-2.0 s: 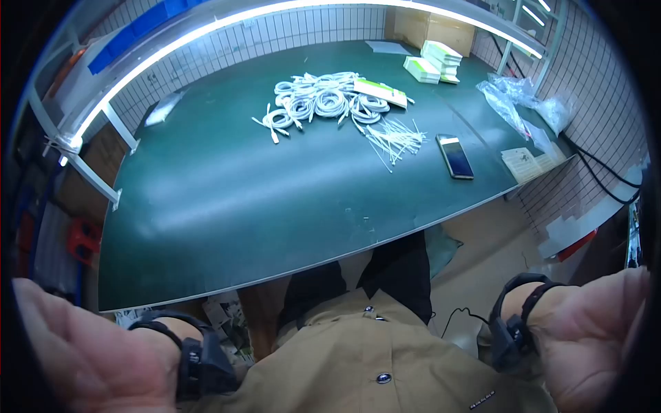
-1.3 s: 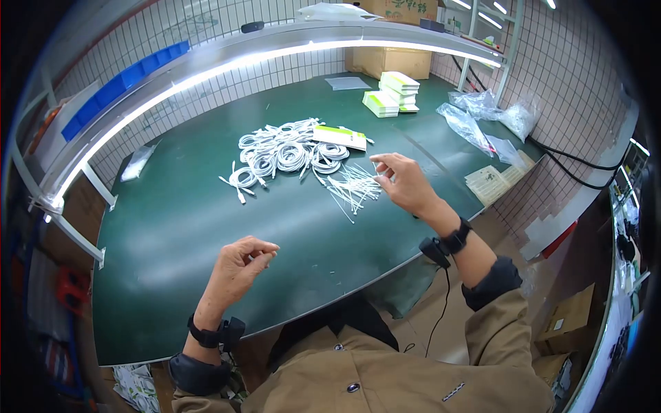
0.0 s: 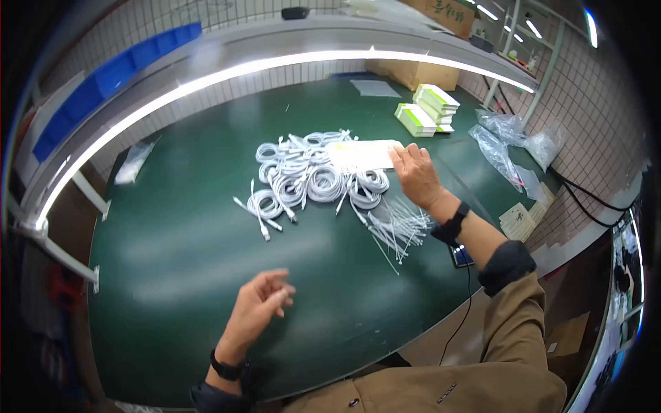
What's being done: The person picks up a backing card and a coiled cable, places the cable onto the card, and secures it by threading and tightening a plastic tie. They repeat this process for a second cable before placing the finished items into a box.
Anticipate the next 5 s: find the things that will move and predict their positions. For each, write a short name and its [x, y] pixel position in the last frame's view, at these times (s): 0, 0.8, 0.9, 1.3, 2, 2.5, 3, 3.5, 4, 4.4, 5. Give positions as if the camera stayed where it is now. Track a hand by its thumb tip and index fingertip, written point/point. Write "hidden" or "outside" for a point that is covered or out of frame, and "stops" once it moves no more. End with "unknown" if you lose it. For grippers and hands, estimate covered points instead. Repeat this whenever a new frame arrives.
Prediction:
stack of green and white backing cards: [365, 155] [303, 294] [302, 295] [311, 292] [291, 269] [308, 258] [303, 283] stops
green and white backing card: [365, 154] [303, 287] [301, 288] [311, 291] [291, 269] [308, 258] [302, 282] stops
coiled white USB cable: [264, 203] [264, 203] [264, 203] [264, 203] [264, 203] [264, 203] [264, 203] [266, 204] [231, 178] [236, 196] [280, 210]
left hand: [285, 291]/[285, 272] [259, 283]/[249, 262] [272, 291]/[263, 257] [296, 319]/[297, 273] [332, 273]/[316, 259] [345, 265]/[341, 257] [272, 255]/[268, 248] [248, 214]/[258, 207] [226, 182]/[226, 174] [226, 176]/[224, 157] [387, 215]/[385, 199]
right hand: [398, 166]/[393, 151] [336, 312]/[315, 282] [336, 311]/[312, 275] [337, 301]/[318, 266] [346, 289]/[333, 256] [363, 282]/[347, 250] [330, 295]/[316, 254] [322, 237]/[314, 222] [320, 243]/[317, 235] [291, 259]/[295, 255] [324, 243]/[318, 244]

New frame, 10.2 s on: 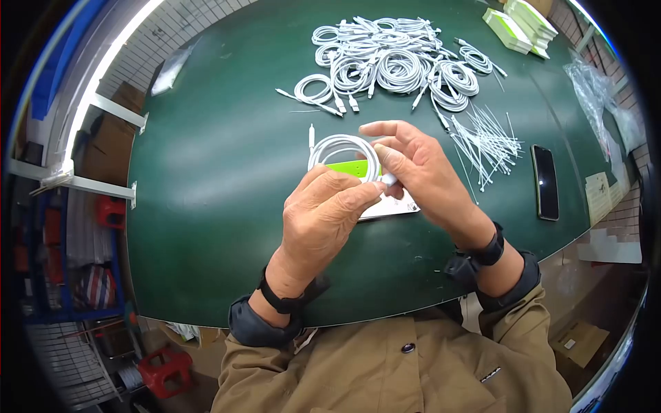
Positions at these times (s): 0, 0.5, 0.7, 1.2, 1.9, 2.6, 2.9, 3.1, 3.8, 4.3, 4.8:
stack of green and white backing cards: [370, 192] [370, 192] [370, 192] [370, 192] [370, 192] [370, 192] [370, 192] [370, 192] [345, 142] stops
green and white backing card: [370, 190] [370, 190] [370, 190] [370, 190] [373, 189] [360, 167] [370, 244] [371, 233] [367, 178] [355, 209] [344, 217]
coiled white USB cable: [344, 165] [373, 199] [374, 206] [377, 189] [397, 155] [403, 142] [383, 179] [373, 179] [367, 143] [367, 151] [367, 156]
left hand: [373, 198]/[380, 185] [387, 244]/[401, 238] [382, 248]/[396, 242] [387, 231]/[399, 225] [363, 221]/[364, 166] [330, 185]/[343, 168] [343, 256]/[350, 245] [351, 249]/[359, 237] [349, 189]/[352, 184] [346, 220]/[335, 209] [364, 252]/[334, 197]
right hand: [377, 152]/[364, 131] [399, 246]/[383, 214] [401, 250]/[390, 220] [404, 224]/[405, 211] [409, 187]/[407, 172] [418, 176]/[418, 157] [403, 219]/[405, 200] [394, 215]/[393, 197] [379, 178]/[375, 165] [374, 182]/[372, 167] [376, 180]/[377, 167]

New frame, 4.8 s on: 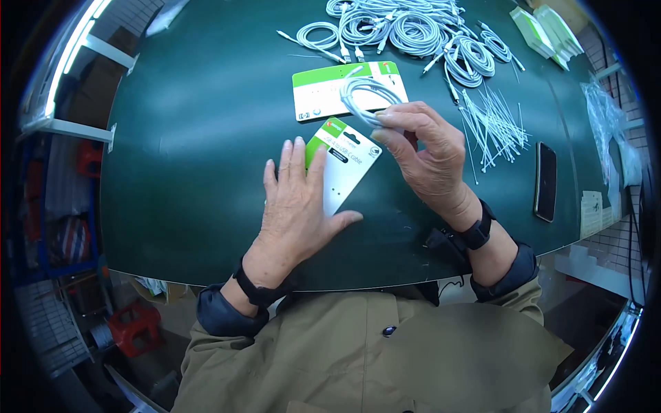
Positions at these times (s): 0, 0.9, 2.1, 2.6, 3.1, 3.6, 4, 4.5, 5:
green and white backing card: [333, 171] [350, 190] [345, 153] [349, 134] [327, 141] [331, 156] [331, 156] [331, 146] [319, 143]
coiled white USB cable: [372, 102] [355, 128] [363, 116] [352, 121] [336, 129] [335, 138] [337, 142] [339, 139] [316, 128]
left hand: [348, 214]/[324, 147] [329, 191]/[329, 182] [328, 163]/[338, 144] [340, 151]/[354, 129] [331, 128]/[343, 119] [329, 129]/[340, 127] [334, 132]/[340, 129] [343, 145]/[345, 131] [303, 131]/[300, 112]
right hand: [377, 132]/[382, 116] [368, 156]/[364, 143] [378, 157]/[373, 143] [363, 156]/[360, 143] [344, 171]/[341, 160] [344, 178]/[340, 161] [347, 176]/[346, 167] [351, 177]/[352, 166] [358, 166]/[354, 146]

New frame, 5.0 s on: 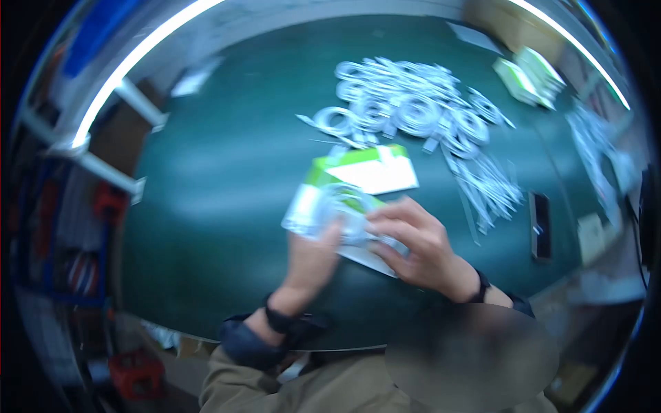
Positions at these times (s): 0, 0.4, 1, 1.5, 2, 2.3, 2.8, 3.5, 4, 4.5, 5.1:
green and white backing card: [346, 225] [349, 219] [341, 214] [333, 212] [337, 214] [348, 228] [400, 298] [409, 312] stops
coiled white USB cable: [344, 213] [334, 209] [323, 204] [312, 203] [315, 209] [338, 233] [432, 311] hidden hidden hidden hidden
white plastic zip tie: hidden hidden [424, 214] [434, 219] [425, 259] [466, 215] [416, 212] [422, 231] [413, 257] [410, 249] [403, 246]
left hand: [332, 214]/[328, 197] [334, 211]/[328, 197] [325, 207]/[319, 195] [312, 207]/[302, 194] [316, 209]/[304, 192] [334, 243]/[323, 221] [381, 297]/[397, 276] [378, 319]/[405, 306] [380, 320]/[406, 306] [383, 321]/[405, 304] [383, 318]/[404, 300]
right hand: [379, 244]/[376, 229] [463, 205]/[471, 199] [433, 209]/[437, 211] [444, 222]/[450, 211] [433, 268]/[442, 264] [463, 217]/[462, 207] [411, 199]/[405, 195] [416, 239]/[413, 232] [403, 271]/[405, 257] [402, 259]/[400, 249] [397, 255]/[395, 245]

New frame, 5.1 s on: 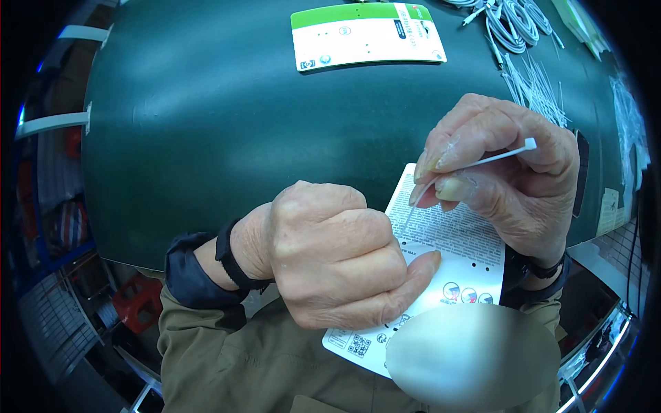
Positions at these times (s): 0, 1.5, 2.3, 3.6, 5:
green and white backing card: [430, 268] [438, 272] [363, 45] [354, 49] [336, 35]
coiled white USB cable: hidden hidden [329, 31] [349, 42] [325, 36]
white plastic zip tie: [456, 169] [450, 219] [334, 131] [347, 116] [333, 103]
left hand: [391, 270]/[432, 261] [411, 258]/[433, 251] [331, 37]/[322, 26] [345, 42]/[332, 31] [324, 44]/[309, 24]
right hand: [441, 184]/[440, 163] [430, 239]/[432, 229] [480, 108]/[504, 80] [402, 99]/[407, 90] [358, 130]/[332, 123]

